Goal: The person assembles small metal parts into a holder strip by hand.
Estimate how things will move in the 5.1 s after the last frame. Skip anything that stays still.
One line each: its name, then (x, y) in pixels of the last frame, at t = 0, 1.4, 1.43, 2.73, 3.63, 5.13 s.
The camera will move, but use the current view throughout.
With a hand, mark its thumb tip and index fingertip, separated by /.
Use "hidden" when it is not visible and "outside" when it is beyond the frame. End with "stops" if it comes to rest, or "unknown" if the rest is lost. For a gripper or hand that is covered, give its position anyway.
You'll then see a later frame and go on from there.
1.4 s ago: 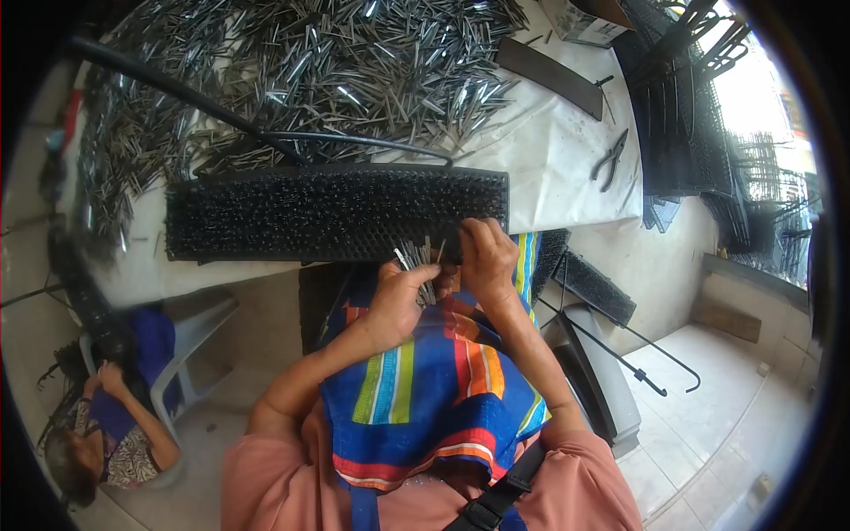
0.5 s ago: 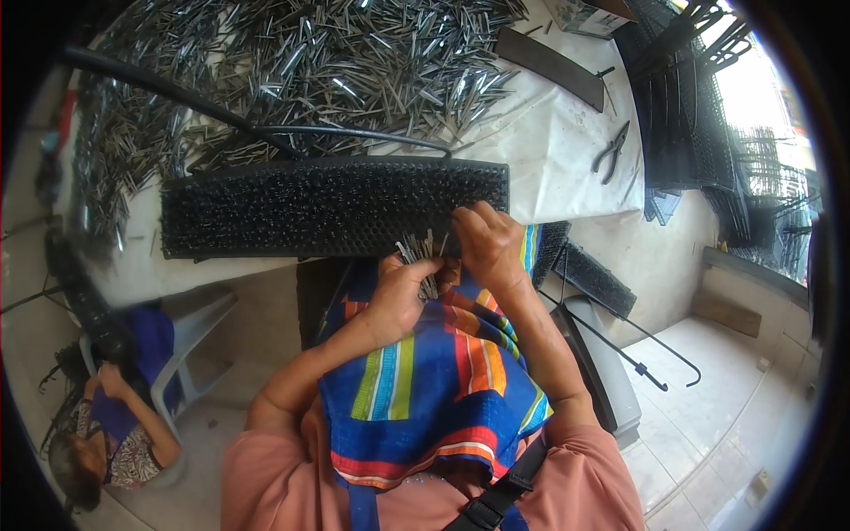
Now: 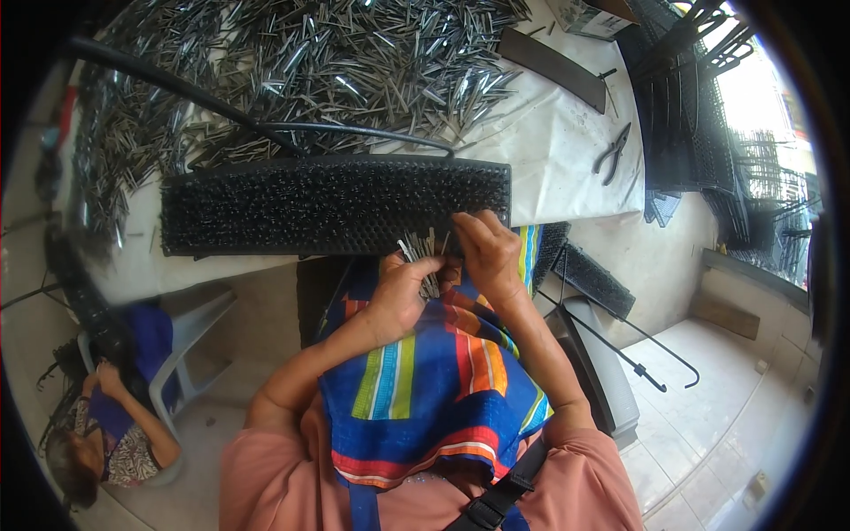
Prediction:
bundle of thin metal strips: (422, 254) (421, 253) (421, 253) (419, 256) (360, 267) (375, 260)
left hand: (443, 258)/(447, 249) (440, 258)/(445, 250) (441, 258)/(445, 250) (439, 262)/(446, 251) (385, 273)/(387, 262) (396, 262)/(400, 250)
right hand: (462, 228)/(460, 217) (459, 219)/(457, 212) (458, 220)/(457, 213) (453, 246)/(455, 238) (392, 220)/(390, 212) (418, 228)/(420, 223)

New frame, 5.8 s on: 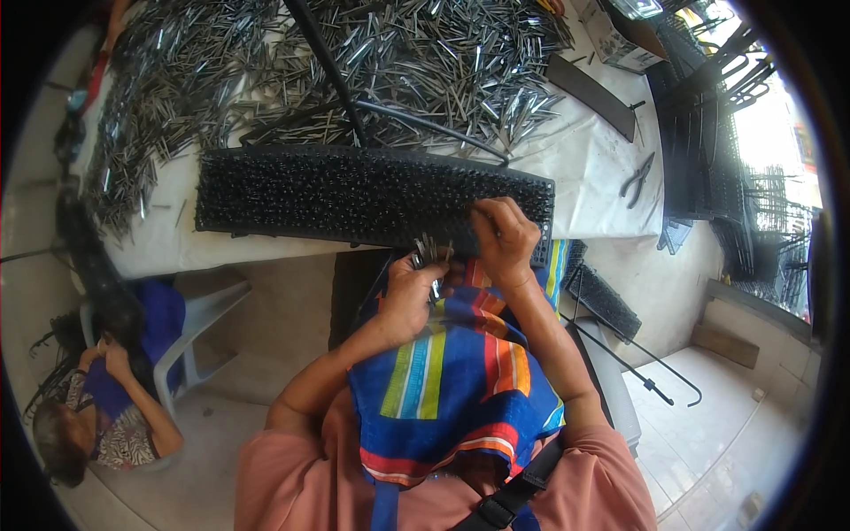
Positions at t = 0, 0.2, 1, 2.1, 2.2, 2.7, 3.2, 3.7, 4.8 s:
bundle of thin metal strips: (429, 256) (432, 257) (435, 254) (433, 254) (432, 254) (433, 270) (429, 266) (409, 261) (413, 256)
left hand: (447, 264)/(450, 256) (451, 266)/(454, 257) (454, 263)/(456, 255) (455, 259)/(460, 250) (454, 258)/(460, 250) (447, 283)/(457, 272) (446, 280)/(451, 274) (423, 268)/(428, 261) (425, 261)/(430, 253)
right hand: (480, 212)/(479, 206) (481, 218)/(480, 211) (476, 211)/(474, 205) (468, 242)/(470, 240) (476, 233)/(477, 232) (478, 219)/(480, 214) (454, 264)/(456, 256) (460, 222)/(464, 221) (436, 219)/(437, 215)

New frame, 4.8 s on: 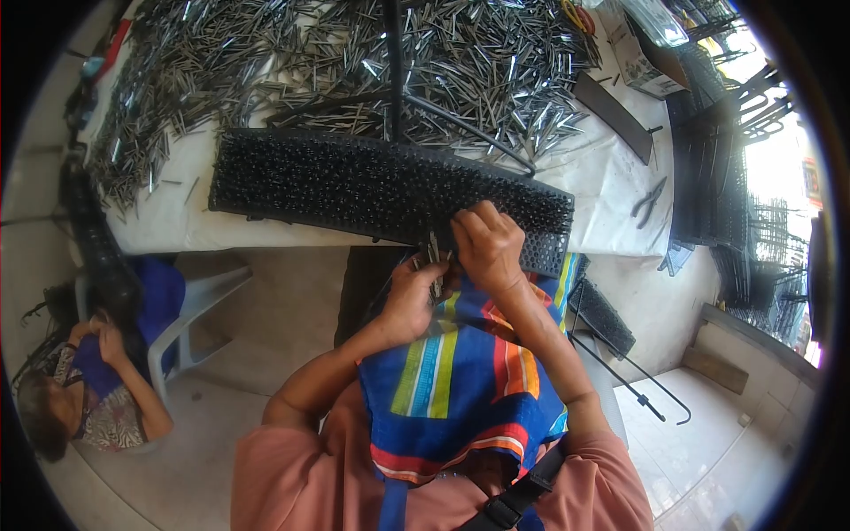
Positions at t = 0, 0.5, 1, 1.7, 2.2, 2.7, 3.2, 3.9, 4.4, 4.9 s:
bundle of thin metal strips: (432, 256) (432, 255) (433, 255) (428, 263) (430, 256) (430, 259) (435, 262) (441, 270) (445, 277) (440, 279)
left hand: (444, 262)/(448, 255) (444, 261)/(448, 255) (447, 261)/(454, 253) (444, 271)/(445, 264) (453, 269)/(456, 261) (447, 255)/(455, 259) (449, 264)/(453, 273) (450, 282)/(458, 283) (456, 296)/(465, 293) (451, 295)/(458, 292)
right hand: (460, 222)/(462, 218) (459, 225)/(458, 224) (459, 252)/(461, 247) (470, 220)/(472, 216) (463, 244)/(464, 242) (482, 217)/(486, 216) (477, 224)/(477, 222) (471, 231)/(472, 219) (482, 232)/(481, 209) (479, 233)/(473, 218)

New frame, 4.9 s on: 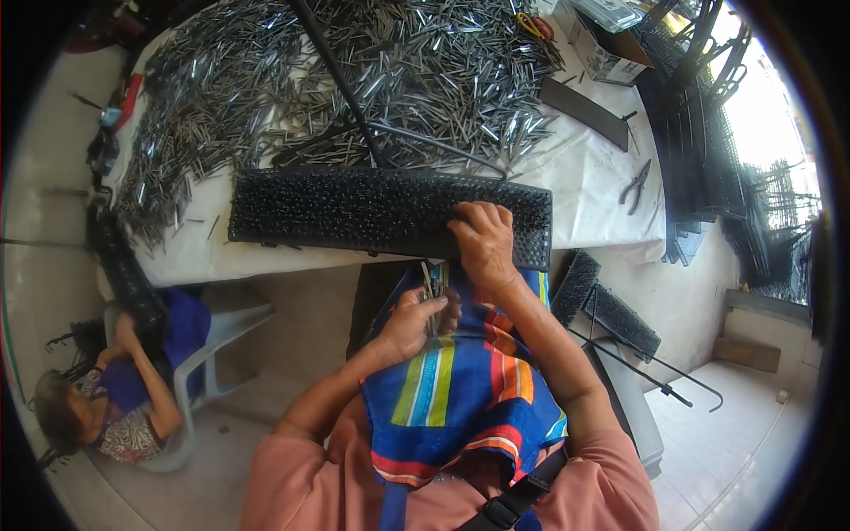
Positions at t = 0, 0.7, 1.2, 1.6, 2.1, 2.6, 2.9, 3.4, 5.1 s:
bundle of thin metal strips: (433, 285) (432, 283) (434, 281) (436, 279) (429, 275) (421, 272) (443, 253) hidden (451, 295)
black holder rack with hooked rod: (389, 214) (389, 214) (389, 214) (389, 214) (389, 214) (396, 216) (399, 210) (399, 215) (414, 213)
left hand: (445, 299)/(452, 296) (443, 294)/(450, 291) (445, 292)/(454, 289) (447, 288)/(456, 288) (466, 299)/(471, 305) (441, 278)/(442, 277) (446, 253)/(445, 236) (443, 246)/(443, 235) (466, 304)/(470, 299)
right hand: (461, 236)/(453, 224) (455, 238)/(452, 225) (452, 240)/(446, 228) (460, 241)/(455, 223) (452, 283)/(450, 274) (461, 249)/(464, 245) (461, 250)/(467, 247) (459, 256)/(464, 255) (484, 278)/(481, 275)

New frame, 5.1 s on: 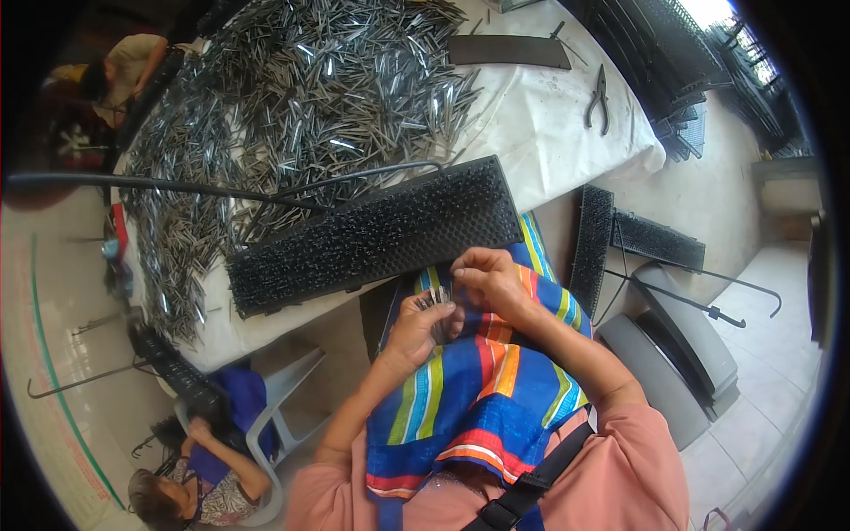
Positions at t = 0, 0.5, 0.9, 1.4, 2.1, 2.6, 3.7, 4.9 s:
bundle of thin metal strips: (433, 301) (438, 299) (449, 298) (456, 272) (455, 269) (455, 264) (467, 260) (469, 259)
left hand: (451, 305)/(454, 298) (456, 303)/(461, 299) (461, 306)/(468, 294) (468, 273)/(470, 260) (466, 269)/(470, 257) (468, 263)/(470, 252) (483, 258)/(487, 247) (484, 255)/(490, 247)
right hand: (456, 275)/(453, 272) (460, 276)/(460, 275) (489, 208)/(494, 206) (482, 223)/(478, 214) (477, 216)/(473, 209) (481, 247)/(482, 247) (487, 235)/(489, 232) (492, 230)/(493, 223)

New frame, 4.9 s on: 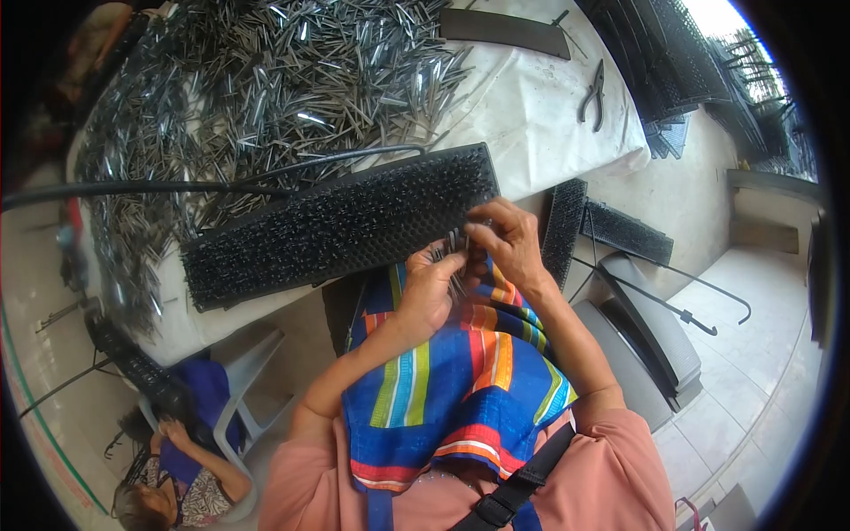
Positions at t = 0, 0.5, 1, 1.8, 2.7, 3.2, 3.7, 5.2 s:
bundle of thin metal strips: (449, 254) (453, 256) (454, 257) (456, 260) (432, 278) (412, 278) (408, 280) (399, 280)
left hand: (466, 250)/(472, 242) (463, 253)/(470, 245) (468, 248)/(475, 243) (468, 251)/(482, 243) (449, 277)/(459, 279) (424, 260)/(433, 260) (423, 277)/(430, 265) (418, 278)/(419, 268)
right hand: (476, 224)/(477, 217) (489, 193)/(491, 188) (491, 219)/(494, 215) (493, 223)/(494, 222) (476, 239)/(477, 232) (442, 214)/(441, 215) (421, 212)/(423, 206) (418, 224)/(422, 226)

